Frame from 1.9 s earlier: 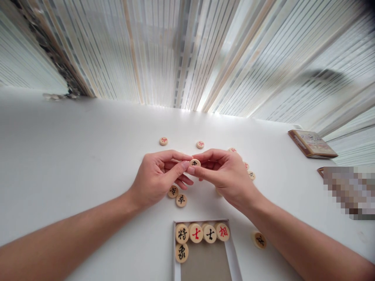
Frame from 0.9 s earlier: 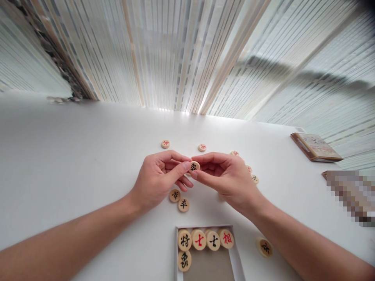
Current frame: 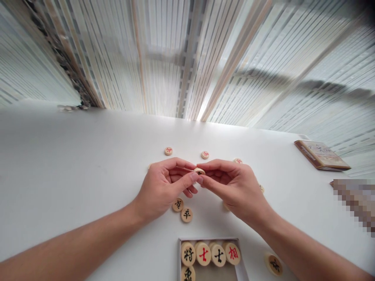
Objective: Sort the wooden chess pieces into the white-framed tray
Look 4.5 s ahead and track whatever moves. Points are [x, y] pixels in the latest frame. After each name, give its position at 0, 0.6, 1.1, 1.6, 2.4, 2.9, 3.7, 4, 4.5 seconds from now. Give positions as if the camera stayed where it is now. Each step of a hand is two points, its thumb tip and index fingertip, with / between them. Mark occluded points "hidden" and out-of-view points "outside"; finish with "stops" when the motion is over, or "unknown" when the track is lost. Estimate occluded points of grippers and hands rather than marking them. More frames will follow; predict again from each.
wooden chess piece with black elephant character: [199, 173] [198, 170] [197, 169] [198, 171] [198, 175] [199, 177] [198, 177] [202, 185] [255, 265]
left hand: [204, 177]/[198, 172] [204, 178]/[199, 167] [200, 176]/[197, 167] [202, 178]/[196, 171] [204, 187]/[200, 172] [206, 186]/[200, 174] [206, 181]/[207, 188] [196, 174]/[202, 190] [188, 168]/[197, 183]
right hand: [193, 184]/[195, 169] [197, 176]/[198, 167] [197, 180]/[199, 165] [198, 175]/[196, 165] [194, 182]/[194, 167] [194, 187]/[195, 169] [201, 189]/[188, 176] [205, 193]/[196, 183] [258, 274]/[251, 259]

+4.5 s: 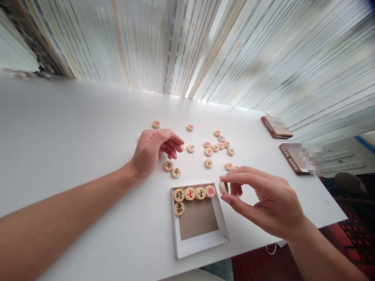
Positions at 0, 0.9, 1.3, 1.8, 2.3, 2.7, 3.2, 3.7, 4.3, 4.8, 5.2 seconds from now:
wooden chess piece with black elephant character: [223, 187] [180, 212] [180, 210] stops
wooden chess piece with red horse character: hidden hidden hidden hidden [165, 136] [165, 136] [165, 136] [165, 136] [165, 136] [174, 136] [181, 137]
left hand: [175, 132]/[183, 145] [180, 136]/[186, 150] [180, 136]/[186, 149] [170, 131]/[178, 141] [174, 140]/[179, 149] [176, 141]/[177, 152] [176, 142]/[178, 152] [179, 144]/[181, 145] [160, 138]/[171, 129] [171, 139]/[174, 134] [181, 140]/[183, 135]
right hand: [225, 194]/[221, 183] [190, 221]/[184, 220] [188, 217]/[182, 216] [231, 129]/[229, 136] [232, 130]/[229, 138] [226, 136]/[225, 145] [221, 142]/[221, 150] [216, 149]/[214, 153] [225, 139]/[222, 141] [224, 137]/[222, 141] [217, 142]/[214, 143]

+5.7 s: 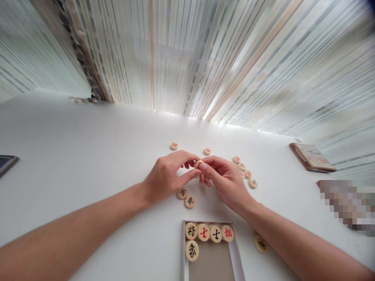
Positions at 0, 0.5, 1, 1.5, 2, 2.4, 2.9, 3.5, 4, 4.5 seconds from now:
wooden chess piece with red horse character: [199, 165] [201, 168] [200, 168] [201, 167] [201, 170] [201, 166] [202, 173] [201, 168] [203, 170] [199, 166]
left hand: [200, 170]/[200, 166] [203, 172]/[207, 167] [202, 168]/[208, 162] [204, 173]/[210, 161] [202, 171]/[207, 167] [204, 172]/[209, 162] [203, 178]/[214, 166] [202, 169]/[208, 163] [203, 178]/[210, 170] [196, 169]/[204, 161]
right hand: [197, 166]/[194, 169] [199, 172]/[196, 170] [201, 167]/[195, 164] [198, 177]/[197, 163] [200, 171]/[197, 171] [200, 173]/[196, 163] [197, 175]/[199, 178] [197, 177]/[194, 169] [197, 175]/[197, 175] [203, 170]/[196, 162]

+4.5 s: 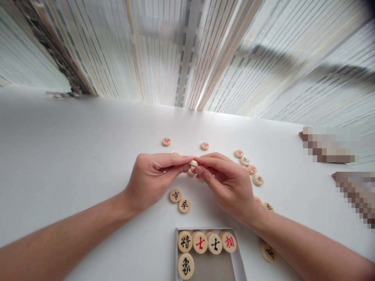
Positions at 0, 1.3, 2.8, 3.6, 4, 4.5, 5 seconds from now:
wooden chess piece with red horse character: [193, 164] [195, 167] [199, 172] [194, 168] stops
left hand: [190, 167]/[197, 158] [198, 175]/[201, 160] [196, 178]/[210, 166] [192, 171]/[200, 162] [188, 164]/[196, 157] [195, 169]/[193, 160] [194, 169]/[195, 160]
right hand: [197, 169]/[189, 159] [192, 173]/[191, 175] [191, 178]/[196, 179] [196, 174]/[189, 168] [196, 176]/[194, 161] [194, 177]/[190, 163] [196, 174]/[192, 169]

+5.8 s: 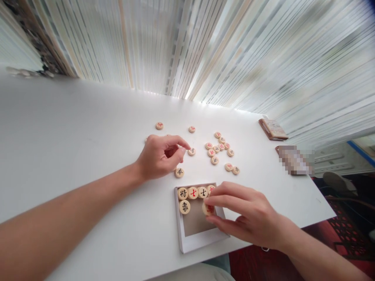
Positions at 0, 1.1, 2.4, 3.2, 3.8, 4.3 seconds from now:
wooden chess piece with red horse character: [207, 208] [194, 205] stops
left hand: [182, 152]/[189, 153] [184, 157]/[192, 162] [151, 116]/[152, 113] [155, 119]/[156, 117] [173, 146]/[179, 148] [179, 152]/[181, 155]
right hand: [211, 213]/[206, 210] [203, 213]/[198, 214] [214, 103]/[212, 108] [230, 129]/[234, 129] [222, 148]/[230, 143] [230, 170]/[229, 168]

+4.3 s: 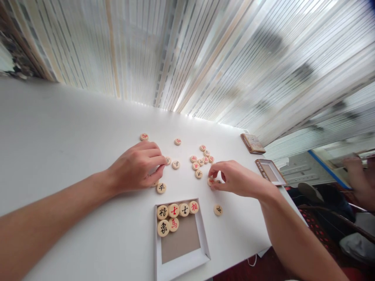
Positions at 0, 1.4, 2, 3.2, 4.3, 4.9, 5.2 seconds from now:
wooden chess piece with red character: [211, 182] [172, 156] [172, 158] [175, 161] [175, 161] [171, 162] [170, 157]
left hand: [162, 166]/[165, 170] [171, 159]/[171, 158] [171, 160]/[174, 160] [172, 165]/[180, 158] [169, 168]/[181, 159] [171, 167]/[179, 161] [168, 160]/[172, 156]
right hand: [214, 185]/[213, 182] [169, 163]/[170, 155] [169, 161]/[169, 155] [166, 167]/[171, 162] [166, 169]/[174, 165] [169, 162]/[171, 167] [171, 159]/[166, 156]

